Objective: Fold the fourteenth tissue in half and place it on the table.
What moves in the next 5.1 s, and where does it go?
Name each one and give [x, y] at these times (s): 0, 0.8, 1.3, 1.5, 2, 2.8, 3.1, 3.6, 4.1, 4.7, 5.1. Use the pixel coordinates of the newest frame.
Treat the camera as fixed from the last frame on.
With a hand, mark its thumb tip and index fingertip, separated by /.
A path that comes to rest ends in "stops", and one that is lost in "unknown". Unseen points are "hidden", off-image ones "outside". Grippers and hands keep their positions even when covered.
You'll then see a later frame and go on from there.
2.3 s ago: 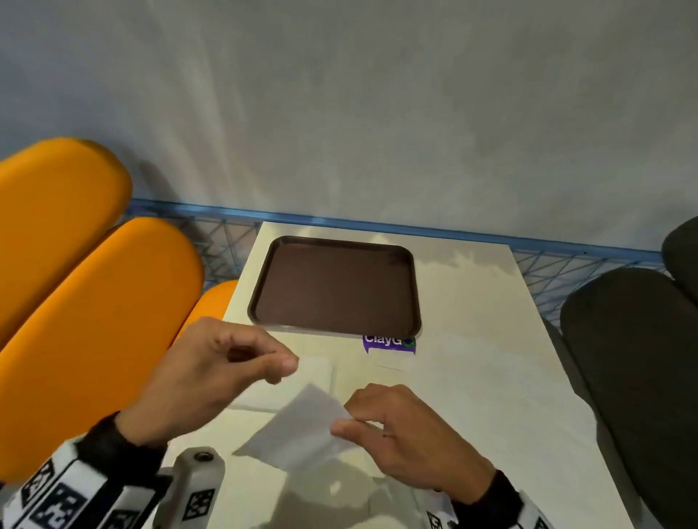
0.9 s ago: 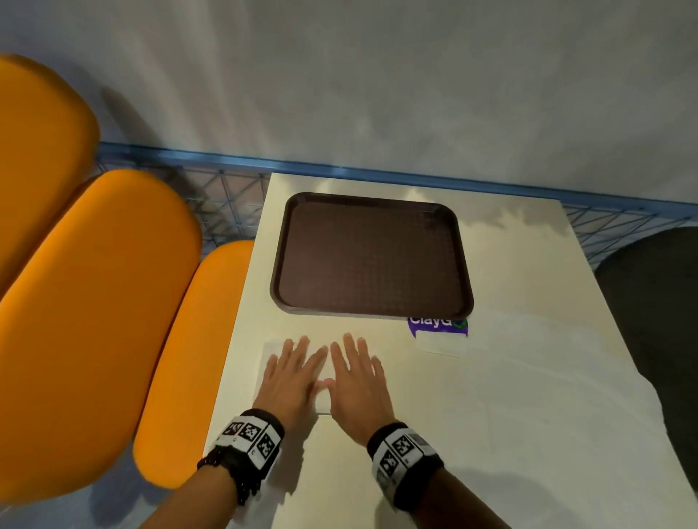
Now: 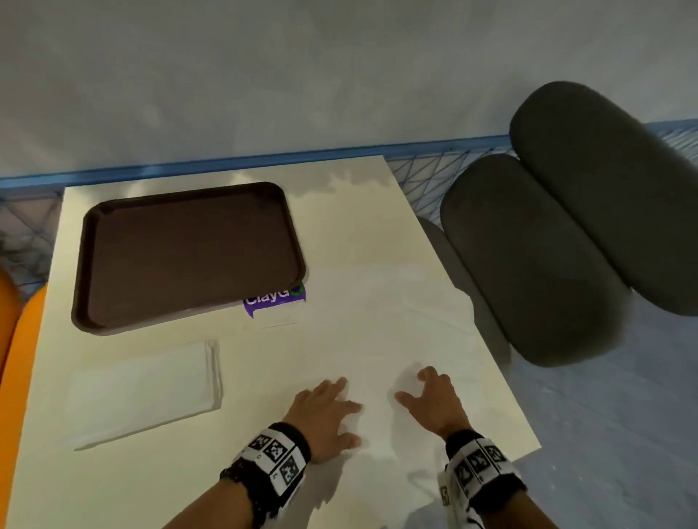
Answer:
white paper tissue: [376, 376] [365, 323] [424, 354] [403, 343] [316, 373] [197, 460] [93, 457] [133, 450] [150, 403] [139, 397] [139, 397]
left hand: [359, 436]/[359, 401] [357, 394]/[342, 376] [377, 369]/[374, 357] [345, 346]/[350, 319] [144, 295]/[213, 314] [227, 390]/[231, 378] [94, 334]/[92, 344] outside/[46, 339] [95, 415]/[88, 436] [117, 382]/[109, 354] [147, 389]/[131, 350]
right hand: [398, 393]/[417, 380] [385, 304]/[399, 307] [485, 332]/[476, 305] [480, 344]/[468, 322] [419, 332]/[413, 353] [231, 402]/[264, 411] [309, 437]/[323, 423] [149, 412]/[221, 410] [185, 388]/[197, 393] [164, 379]/[169, 351] [159, 394]/[178, 352]

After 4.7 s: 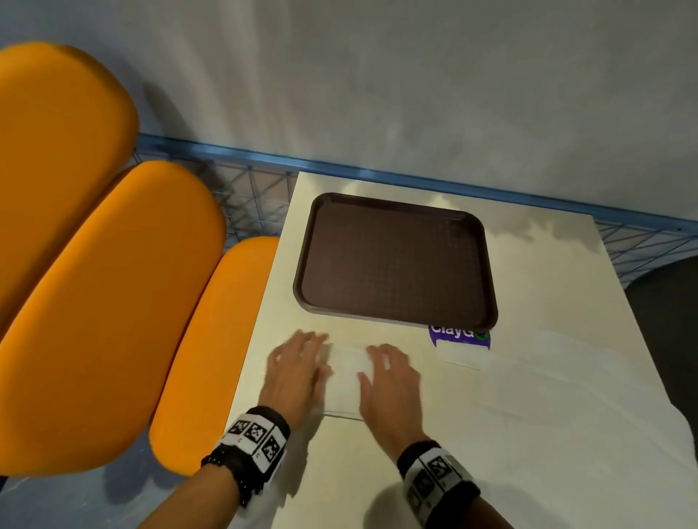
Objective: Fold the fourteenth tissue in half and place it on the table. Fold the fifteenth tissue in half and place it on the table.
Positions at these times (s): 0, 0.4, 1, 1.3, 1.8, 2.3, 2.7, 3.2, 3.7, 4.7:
white paper tissue: hidden hidden [553, 425] [553, 425] [589, 446] [666, 475] [626, 458] [636, 469] outside outside
left hand: [328, 365]/[325, 335] [348, 381]/[329, 334] [526, 492]/[501, 449] [568, 473]/[526, 429] [608, 402]/[585, 388] [690, 447]/[659, 441] [667, 420]/[603, 399] [519, 419]/[559, 392] [627, 500]/[596, 437] outside
right hand: [359, 377]/[368, 352] [348, 388]/[366, 353] outside/[588, 520] outside/[588, 517] outside/[594, 517] outside outside/[658, 439] outside outside outside

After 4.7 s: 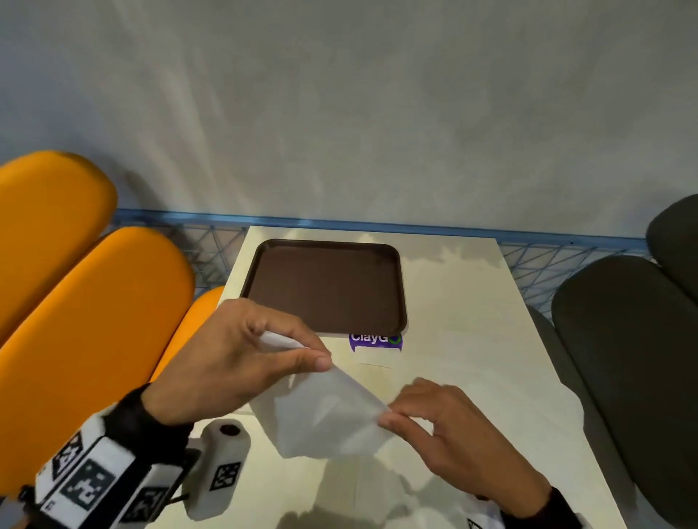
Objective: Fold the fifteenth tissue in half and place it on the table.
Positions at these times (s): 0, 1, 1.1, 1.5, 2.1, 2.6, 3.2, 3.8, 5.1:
white paper tissue: [322, 409] [251, 382] [251, 379] [256, 377] [276, 378] stops
white paper tissue: hidden hidden hidden hidden hidden [468, 484] [479, 467] [479, 393] [358, 422]
left hand: [332, 361]/[332, 364] [228, 374]/[224, 386] [228, 374]/[226, 385] [230, 368]/[218, 373] [274, 399]/[279, 356] [444, 476]/[450, 452] [457, 483]/[457, 427] [437, 367]/[448, 365] [349, 369]/[360, 351]
right hand: [380, 413]/[389, 432] [296, 389]/[304, 399] [294, 384]/[301, 392] [303, 373]/[309, 379] [298, 385]/[304, 367] [495, 482]/[510, 475] [505, 471]/[519, 472] [530, 362]/[534, 345] [425, 370]/[413, 353]

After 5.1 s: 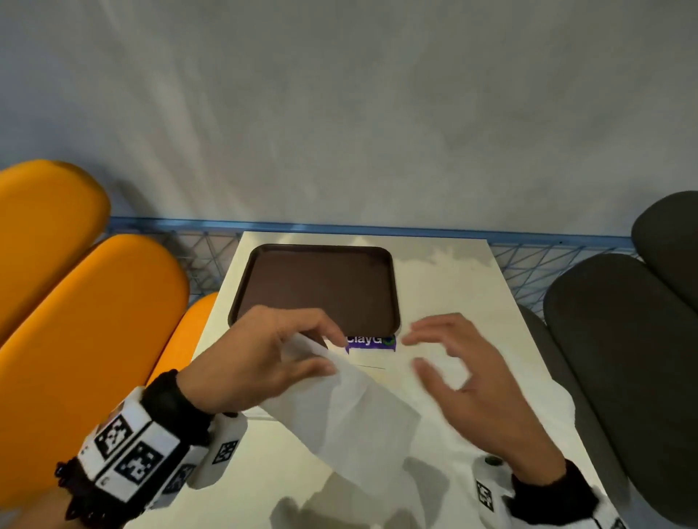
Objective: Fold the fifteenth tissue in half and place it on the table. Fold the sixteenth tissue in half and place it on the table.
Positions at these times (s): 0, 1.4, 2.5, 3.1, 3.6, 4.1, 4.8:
white paper tissue: [347, 417] [247, 404] [261, 386] stops
white paper tissue: hidden hidden hidden [477, 421] [477, 421] [494, 420] [388, 420]
left hand: [337, 366]/[348, 348] [217, 383]/[219, 392] [260, 404]/[253, 363] [415, 474]/[416, 456] [493, 381]/[465, 368] [505, 374]/[492, 374] [353, 374]/[361, 364]
right hand: [412, 365]/[400, 349] [274, 403]/[283, 412] [277, 400]/[279, 367] [481, 473]/[483, 476] [503, 470]/[506, 438] [547, 446]/[553, 443] [441, 389]/[435, 381]

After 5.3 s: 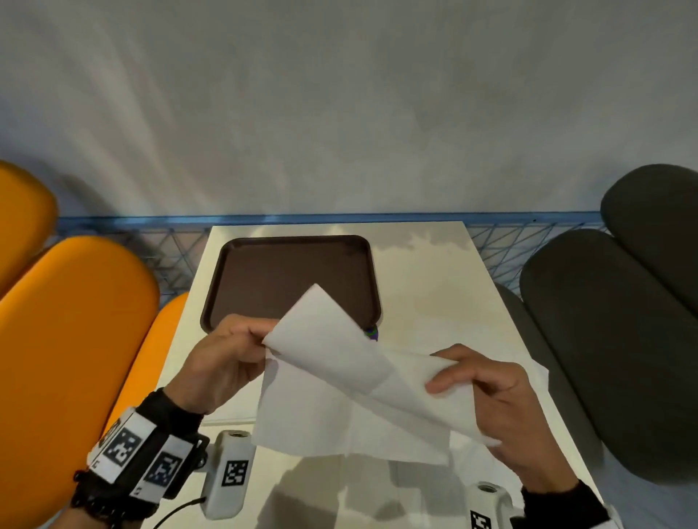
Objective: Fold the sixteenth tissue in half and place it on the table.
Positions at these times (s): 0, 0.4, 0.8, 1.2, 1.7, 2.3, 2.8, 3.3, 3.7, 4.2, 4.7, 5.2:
white paper tissue: [354, 387] [326, 423] [304, 423] [283, 462] [247, 454] [243, 390] [232, 389] stops
white paper tissue: hidden hidden hidden hidden hidden hidden hidden [463, 392] [478, 387] [462, 379] [468, 355] [432, 367]
left hand: [271, 344]/[304, 337] [337, 399]/[350, 378] [330, 384]/[335, 382] [317, 436]/[321, 442] [228, 416]/[234, 412] [203, 382]/[188, 394] [244, 401]/[248, 367] [337, 410]/[339, 388] [434, 415]/[433, 380] [428, 425]/[428, 391] [421, 384]/[408, 355] [404, 327]/[397, 315]
right hand: [445, 392]/[433, 397] [356, 398]/[348, 364] [327, 392]/[331, 410] [312, 465]/[300, 422] [244, 424]/[271, 432] [280, 378]/[286, 388] [250, 403]/[255, 369] [387, 410]/[389, 419] [501, 386]/[506, 386] [494, 361]/[501, 356] [485, 356]/[499, 357] [475, 340]/[479, 342]

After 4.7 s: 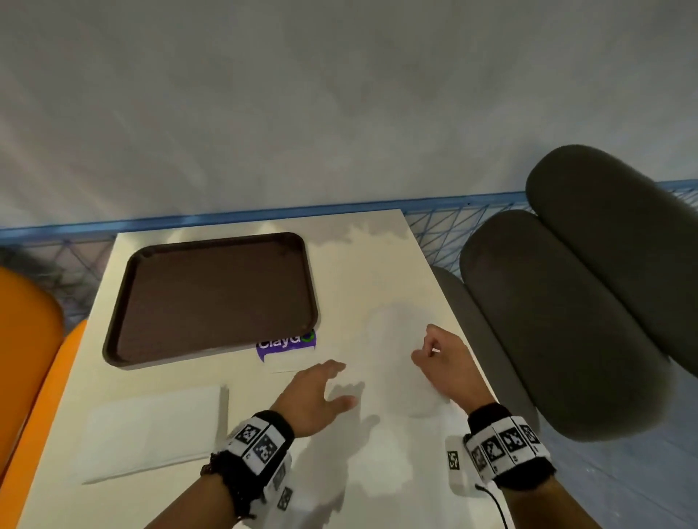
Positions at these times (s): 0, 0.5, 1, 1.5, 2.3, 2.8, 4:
white paper tissue: [401, 360] [357, 387] [350, 383] [361, 332] [232, 373] [240, 472] outside
left hand: [356, 396]/[344, 363] [322, 347]/[322, 327] [332, 365]/[322, 344] [333, 303]/[340, 309] [231, 363]/[249, 355] [90, 362]/[225, 363] outside/[157, 461]
right hand: [420, 356]/[433, 357] [401, 351]/[407, 351] [385, 349]/[393, 355] [427, 334]/[430, 333] [206, 418]/[219, 403] [284, 423]/[299, 442] [153, 519]/[211, 518]

